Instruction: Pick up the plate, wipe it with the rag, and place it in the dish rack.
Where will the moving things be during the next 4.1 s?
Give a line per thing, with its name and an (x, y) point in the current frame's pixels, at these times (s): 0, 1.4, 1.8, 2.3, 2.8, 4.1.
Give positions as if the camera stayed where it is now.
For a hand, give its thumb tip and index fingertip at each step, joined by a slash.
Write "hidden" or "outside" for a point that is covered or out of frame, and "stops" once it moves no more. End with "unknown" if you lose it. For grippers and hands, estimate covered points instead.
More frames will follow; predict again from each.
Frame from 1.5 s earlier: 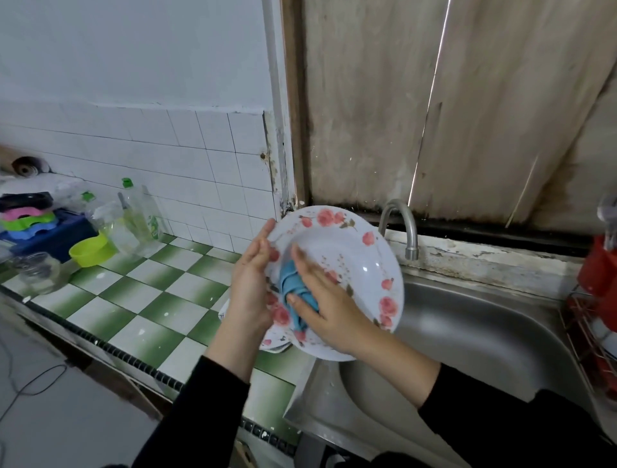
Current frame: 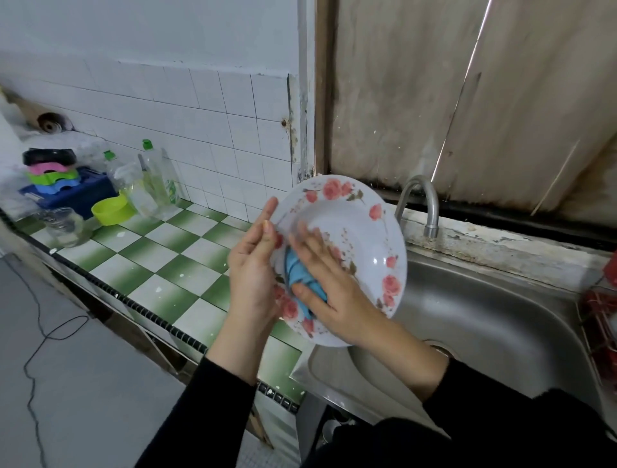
white plate with pink roses: (337, 260) (317, 257) (349, 268) (333, 267) (332, 254) (347, 260)
blue rag: (303, 279) (358, 279) (341, 199) (369, 231) (309, 301) (325, 229)
left hand: (275, 225)/(291, 223) (270, 219)/(271, 216) (308, 223)/(311, 211) (294, 226)/(298, 224) (276, 217)/(281, 208) (293, 219)/(299, 202)
right hand: (300, 280)/(302, 234) (352, 270)/(362, 232) (329, 208)/(351, 171) (364, 227)/(386, 190) (309, 298)/(309, 258) (318, 225)/(342, 186)

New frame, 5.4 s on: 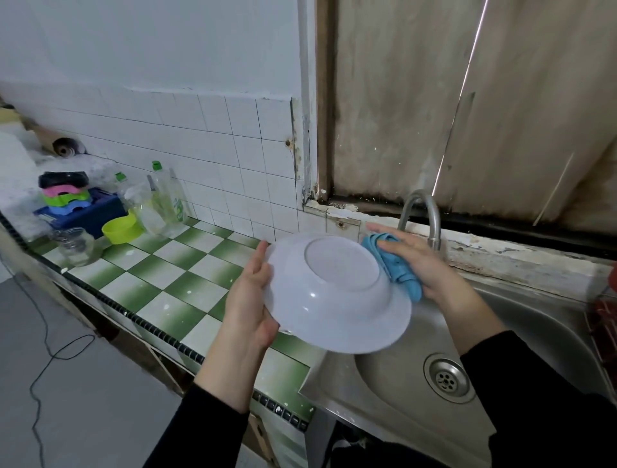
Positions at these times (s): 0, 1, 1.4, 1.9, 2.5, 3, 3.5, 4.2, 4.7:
white plate with pink roses: (336, 291) (318, 320) (383, 357) outside outside outside outside outside outside
blue rag: (393, 263) (344, 339) (406, 389) outside hidden outside outside outside outside
left hand: (274, 266)/(272, 243) (295, 285)/(298, 254) (388, 287)/(399, 287) outside outside outside outside outside outside
right hand: (374, 242)/(366, 225) (334, 341)/(331, 297) (370, 405)/(382, 346) outside unknown

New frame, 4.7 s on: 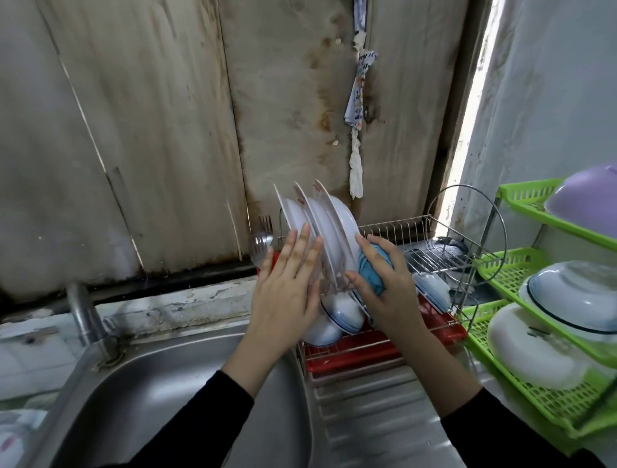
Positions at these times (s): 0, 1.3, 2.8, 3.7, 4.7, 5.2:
white plate with pink roses: (8, 448) (8, 448) outside outside (83, 408) (80, 378)
blue rag: (373, 267) outside outside outside outside outside
left hand: (313, 276)/(313, 235) outside outside outside outside outside
right hand: (352, 269)/(362, 234) outside outside outside outside outside

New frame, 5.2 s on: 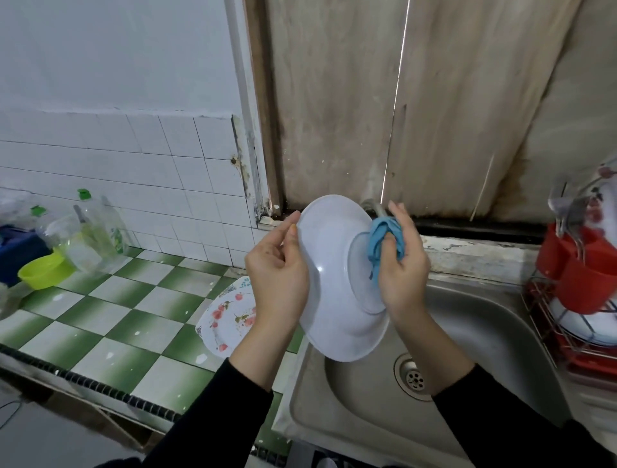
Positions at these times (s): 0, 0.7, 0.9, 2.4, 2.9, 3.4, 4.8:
white plate with pink roses: (342, 278) (318, 276) (330, 282) (312, 252) (348, 300) (338, 295) (342, 284)
blue rag: (385, 241) (348, 279) (378, 228) (353, 285) (366, 241) (364, 250) (420, 259)
left hand: (291, 228)/(298, 214) (258, 232)/(267, 218) (280, 237)/(289, 220) (249, 221)/(252, 205) (306, 250)/(318, 235) (274, 247)/(286, 232) (271, 243)/(279, 231)
right hand: (386, 236)/(386, 208) (352, 271)/(350, 238) (368, 221)/(367, 201) (341, 288)/(347, 263) (350, 243)/(348, 219) (361, 243)/(368, 213) (418, 252)/(431, 233)

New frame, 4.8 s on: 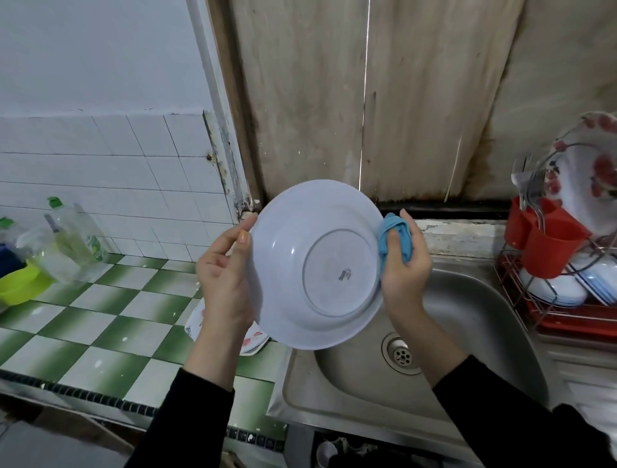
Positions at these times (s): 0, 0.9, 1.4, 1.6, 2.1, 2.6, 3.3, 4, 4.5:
white plate with pink roses: (318, 264) (292, 282) (301, 276) (283, 275) (278, 265) (275, 272) (269, 280) (249, 281) (273, 276)
blue rag: (394, 238) (347, 272) (255, 264) (277, 298) (271, 298) (262, 302) (283, 313) (273, 309) (249, 308)
left hand: (248, 232)/(255, 220) (224, 251)/(229, 228) (239, 239)/(244, 214) (216, 240)/(222, 217) (223, 227)/(236, 204) (215, 234)/(220, 211) (208, 247)/(212, 223) (179, 248)/(186, 225) (206, 244)/(212, 221)
right hand: (392, 232)/(403, 213) (340, 258)/(326, 248) (249, 272)/(242, 231) (281, 305)/(260, 271) (279, 300)/(270, 263) (262, 316)/(255, 271) (289, 309)/(285, 268) (271, 309)/(259, 272) (254, 318)/(250, 270)

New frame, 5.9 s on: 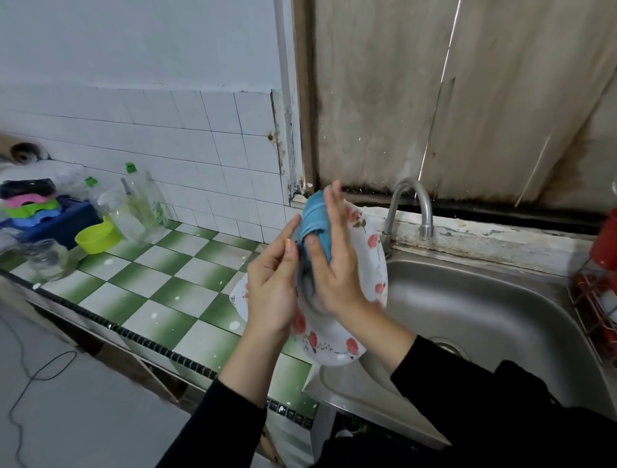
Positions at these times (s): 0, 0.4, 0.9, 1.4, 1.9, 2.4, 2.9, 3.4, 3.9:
white plate with pink roses: (337, 283) (307, 268) (296, 278) (328, 297) (460, 329) outside outside outside outside
blue rag: (314, 224) (344, 250) (340, 283) (290, 314) (591, 396) outside hidden outside outside
left hand: (288, 237)/(291, 212) (260, 229)/(271, 211) (249, 234)/(263, 229) (268, 248)/(284, 243) (363, 272)/(390, 298) (610, 391)/(613, 355) outside outside outside
right hand: (301, 238)/(316, 200) (335, 249)/(353, 212) (331, 285)/(345, 247) (293, 327)/(303, 276) (586, 367)/(589, 332) outside unknown

